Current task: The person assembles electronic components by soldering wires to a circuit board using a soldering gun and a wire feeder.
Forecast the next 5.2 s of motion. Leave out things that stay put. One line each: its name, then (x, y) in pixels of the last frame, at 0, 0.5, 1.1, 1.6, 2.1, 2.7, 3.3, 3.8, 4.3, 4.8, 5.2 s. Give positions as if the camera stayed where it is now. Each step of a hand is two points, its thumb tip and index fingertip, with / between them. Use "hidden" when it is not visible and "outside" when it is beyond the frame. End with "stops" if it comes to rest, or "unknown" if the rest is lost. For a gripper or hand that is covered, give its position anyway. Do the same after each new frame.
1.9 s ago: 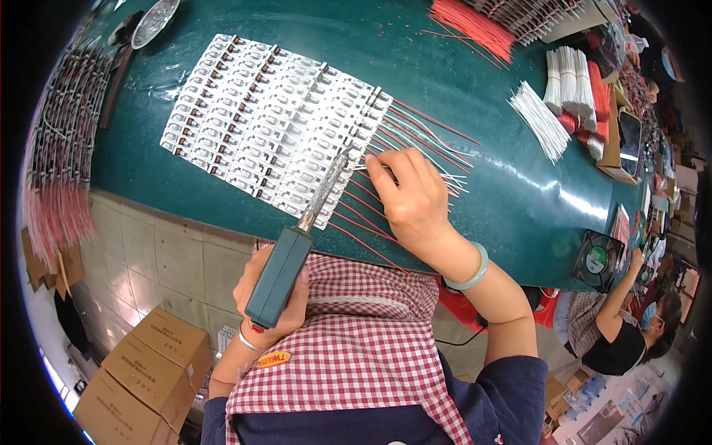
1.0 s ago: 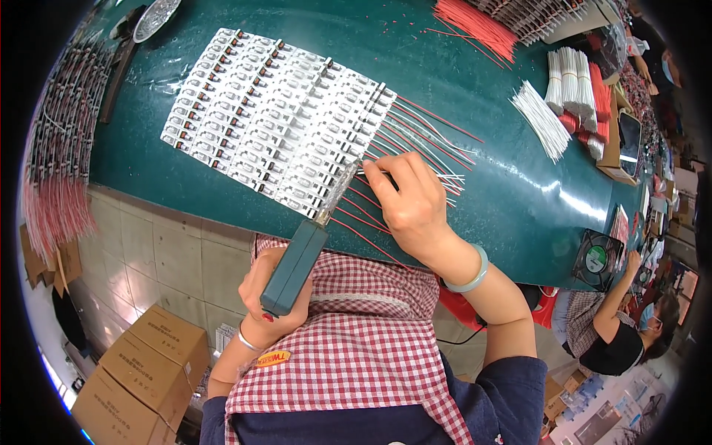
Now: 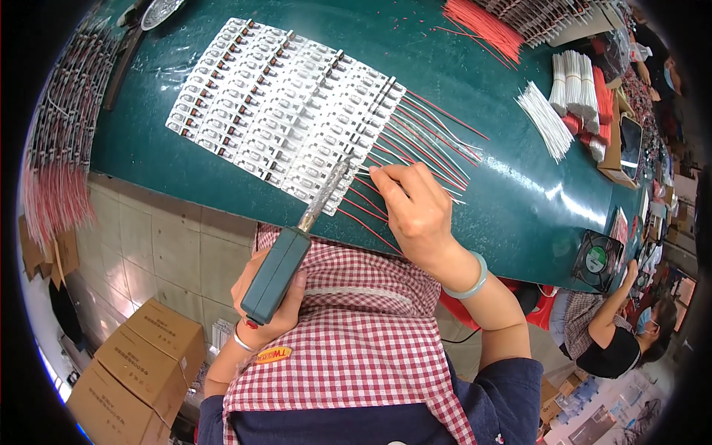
dark green soldering gun: (289, 246) (301, 239) (291, 250) (293, 251) (301, 247) (285, 258) (296, 256) (287, 264) (239, 233) (170, 174) (171, 165)
first bunch of white wires: (407, 182) (406, 182) (406, 181) (406, 186) (405, 187) (402, 192) (399, 202) (401, 203) hidden hidden hidden
left hand: (299, 274)/(289, 258) (306, 270)/(298, 255) (300, 274)/(293, 262) (300, 277)/(292, 264) (303, 276)/(295, 265) (294, 284)/(284, 268) (298, 284)/(291, 273) (296, 285)/(287, 274) (266, 269)/(244, 238) (193, 193)/(185, 170) (197, 180)/(186, 157)
right hand: (386, 185)/(377, 170) (385, 184)/(378, 171) (385, 185)/(378, 170) (387, 186)/(381, 174) (383, 192)/(375, 178) (382, 193)/(374, 180) (376, 195)/(371, 186) (375, 194)/(373, 185) (497, 132)/(500, 122) (530, 114)/(533, 113) (547, 108)/(548, 103)

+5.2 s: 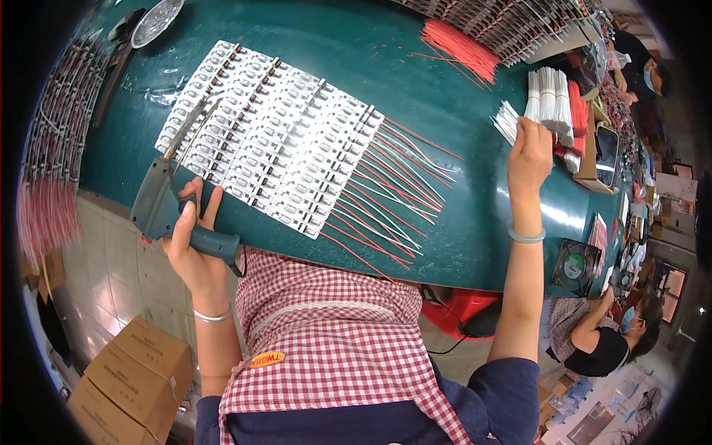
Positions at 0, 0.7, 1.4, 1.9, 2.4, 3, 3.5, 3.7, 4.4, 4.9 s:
dark green soldering gun: (161, 189) (174, 242) (243, 238) (288, 226) (304, 229) (282, 236) (264, 238) (247, 244) (234, 266) (271, 276)
second bunch of white wires: (523, 133) (498, 139) (418, 172) (400, 170) (399, 169) (399, 170) (465, 167) (498, 184) (387, 234) (374, 230)
left hand: (186, 205)/(175, 181) (205, 271)/(187, 241) (264, 279)/(245, 243) (294, 271)/(284, 256) (300, 271)/(292, 249) (290, 277)/(281, 258) (281, 278)/(270, 263) (270, 283)/(255, 253) (259, 310)/(243, 276) (277, 311)/(268, 296)
right hand: (521, 125)/(522, 120) (478, 139)/(474, 135) (388, 173)/(389, 162) (368, 169)/(376, 165) (367, 169)/(378, 164) (367, 165)/(377, 162) (436, 160)/(433, 148) (462, 171)/(462, 169) (360, 227)/(356, 222) (347, 224)/(343, 217)

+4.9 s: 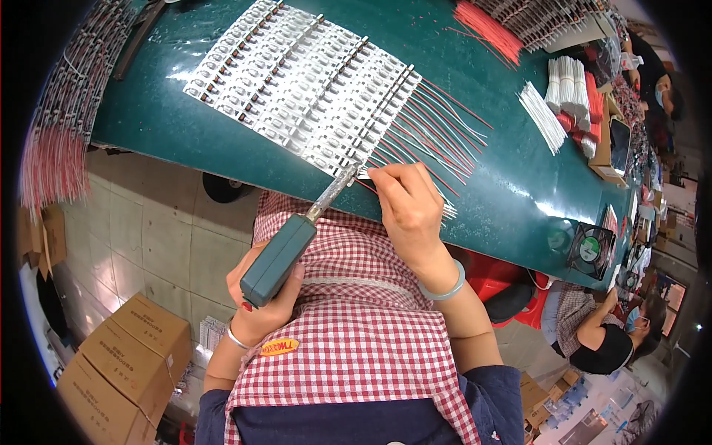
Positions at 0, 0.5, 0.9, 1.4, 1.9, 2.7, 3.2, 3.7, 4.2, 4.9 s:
dark green soldering gun: (294, 233) (311, 236) (288, 244) (286, 246) (295, 243) (277, 251) (288, 250) (280, 255) (251, 247) (250, 241)
second bunch of white wires: (407, 188) (407, 188) (406, 188) (404, 192) (403, 196) (401, 195) (399, 199) (399, 201) (394, 200) (357, 168)
left hand: (297, 271)/(289, 254) (301, 268)/(296, 258) (295, 273)/(286, 258) (293, 278)/(285, 262) (297, 275)/(289, 261) (289, 282)/(279, 267) (292, 279)/(284, 266) (289, 281)/(279, 267) (274, 277)/(265, 260) (267, 272)/(256, 259)
right hand: (379, 181)/(377, 171) (378, 181)/(375, 172) (377, 181)/(374, 172) (375, 189)/(373, 178) (373, 192)/(368, 179) (371, 192)/(368, 182) (369, 199)/(365, 186) (369, 199)/(364, 186) (366, 194)/(363, 184) (336, 172)/(322, 157)

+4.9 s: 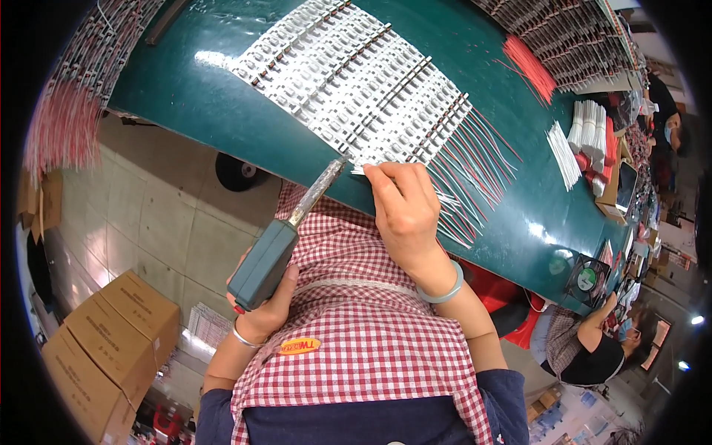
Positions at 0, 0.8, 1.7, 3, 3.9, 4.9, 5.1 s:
dark green soldering gun: (277, 238) (286, 236) (285, 242) (297, 233) (295, 231) (299, 233) (281, 238)
left hand: (291, 271)/(282, 257) (292, 270)/(285, 253) (290, 267)/(284, 255) (299, 260)/(293, 248) (297, 257)/(294, 241) (302, 257)/(295, 246) (292, 263)/(287, 246)

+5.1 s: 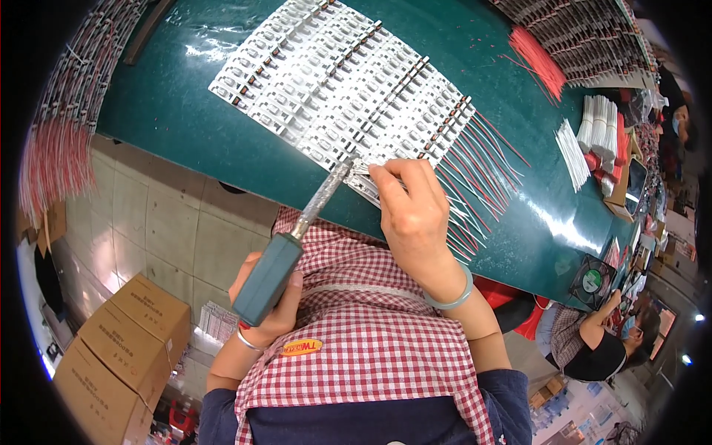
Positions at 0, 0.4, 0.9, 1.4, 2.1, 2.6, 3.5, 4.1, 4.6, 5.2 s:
dark green soldering gun: (281, 251) (275, 242) (301, 247) (234, 226) (294, 235) (299, 241) (307, 227) (298, 233) (307, 224) (303, 231)
second bunch of white wires: (409, 182) (410, 184) (410, 183) (409, 183) (417, 176) (416, 176) (421, 167) (421, 168) (425, 163) (427, 162)
left hand: (294, 275)/(288, 260) (295, 274)/(284, 251) (300, 275)/(297, 264) (266, 271)/(254, 239) (300, 273)/(295, 256) (305, 270)/(300, 258) (308, 262)/(304, 245) (305, 264)/(299, 247) (312, 260)/(306, 244) (311, 260)/(307, 245)

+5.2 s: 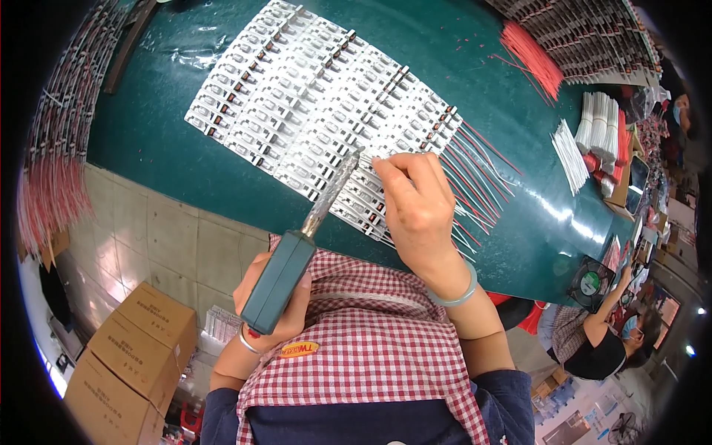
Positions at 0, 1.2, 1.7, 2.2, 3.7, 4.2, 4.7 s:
dark green soldering gun: (293, 249) (304, 236) (300, 227) (317, 218) (250, 213) (149, 220) (198, 206)
second bunch of white wires: (413, 177) (417, 170) (426, 163) (426, 161) hidden hidden hidden
left hand: (303, 277)/(297, 263) (310, 267)/(306, 254) (308, 265)/(302, 247) (317, 251)/(312, 238) (271, 238)/(258, 218) (189, 236)/(168, 219) (237, 233)/(214, 211)
right hand: (390, 181)/(382, 162) (394, 174)/(390, 154) (400, 159)/(400, 144) (399, 158)/(397, 143) (558, 147)/(561, 144) (559, 148)/(562, 142) (558, 146)/(553, 140)

